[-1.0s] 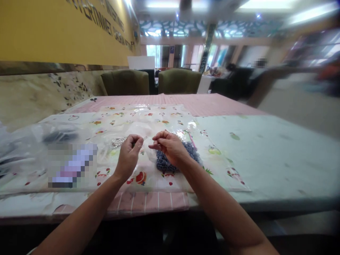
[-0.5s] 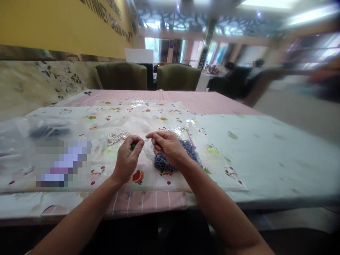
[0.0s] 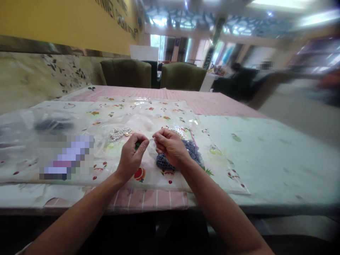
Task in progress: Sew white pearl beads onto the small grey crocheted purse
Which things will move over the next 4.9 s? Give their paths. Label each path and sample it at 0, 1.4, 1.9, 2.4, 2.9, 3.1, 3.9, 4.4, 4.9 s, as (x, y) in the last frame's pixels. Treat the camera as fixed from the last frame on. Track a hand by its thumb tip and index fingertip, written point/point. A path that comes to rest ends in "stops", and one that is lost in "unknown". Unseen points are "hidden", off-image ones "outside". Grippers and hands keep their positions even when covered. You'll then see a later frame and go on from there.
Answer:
green lighter: (138, 145) (138, 148) (138, 148) (136, 146) (131, 144) (136, 150) (121, 143) (134, 135) (139, 146)
left hand: (148, 141)/(147, 143) (148, 144)/(146, 145) (146, 142)/(144, 144) (143, 141)/(142, 144) (141, 138)/(138, 138) (136, 134)/(133, 137) (114, 125)/(113, 130) (125, 131)/(122, 134) (126, 143)/(123, 145)
right hand: (153, 134)/(157, 139) (151, 138)/(153, 139) (151, 139)/(154, 139) (154, 136)/(157, 138) (156, 134)/(158, 134) (159, 138)/(159, 136) (121, 151)/(129, 156) (135, 132)/(135, 143) (133, 134)/(137, 146)

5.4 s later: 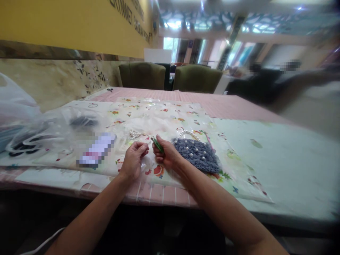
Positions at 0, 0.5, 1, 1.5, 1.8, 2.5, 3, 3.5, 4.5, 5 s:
green lighter: (158, 145) (156, 145) (157, 140) (159, 144) (158, 146) (157, 146) (157, 147) (154, 142) (153, 155) (153, 155)
right hand: (155, 135)/(156, 147) (151, 141)/(153, 147) (154, 136)/(153, 144) (159, 131)/(159, 150) (156, 134)/(158, 151) (154, 139)/(157, 150) (154, 139)/(157, 151) (156, 135)/(155, 150) (154, 138)/(156, 141) (152, 141)/(153, 141)

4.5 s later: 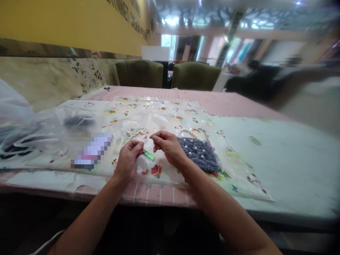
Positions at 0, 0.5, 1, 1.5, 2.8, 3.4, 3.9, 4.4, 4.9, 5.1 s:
left hand: (145, 144)/(141, 147) (145, 144)/(144, 147) (147, 145)/(144, 147) (144, 144)/(141, 147) (140, 141)/(137, 144) (140, 141)/(136, 144) (140, 141)/(136, 143) (141, 141)/(138, 144) (141, 141)/(137, 144) (139, 140)/(135, 143)
right hand: (151, 137)/(153, 140) (148, 141)/(150, 141) (149, 141)/(151, 142) (150, 139)/(152, 140) (200, 158)/(200, 160) (204, 158)/(201, 159) (201, 155)/(200, 158) (198, 157)/(196, 157) (202, 154)/(201, 156) (211, 155)/(209, 156)

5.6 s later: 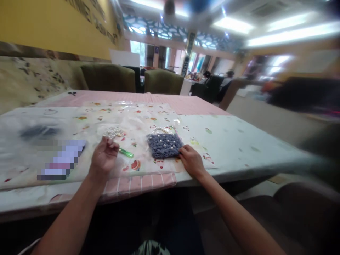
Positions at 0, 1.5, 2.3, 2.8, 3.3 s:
grey crocheted purse with pearls: (165, 145) (183, 144) stops
left hand: (106, 134)/(104, 141) (108, 177)/(109, 171) (105, 179)/(107, 176) (104, 183)/(107, 179) (98, 188)/(100, 181)
right hand: (181, 155)/(179, 154) (209, 215)/(210, 227) (214, 241)/outside unknown

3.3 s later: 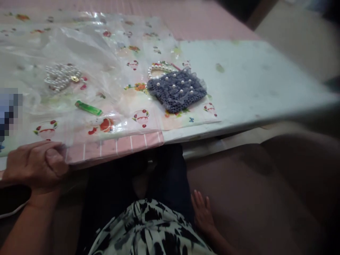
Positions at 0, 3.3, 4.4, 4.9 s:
left hand: (60, 157)/(61, 149) outside/(90, 248) (81, 249)/(83, 231) unknown
right hand: (197, 209)/(192, 197) (198, 211)/(201, 200) unknown

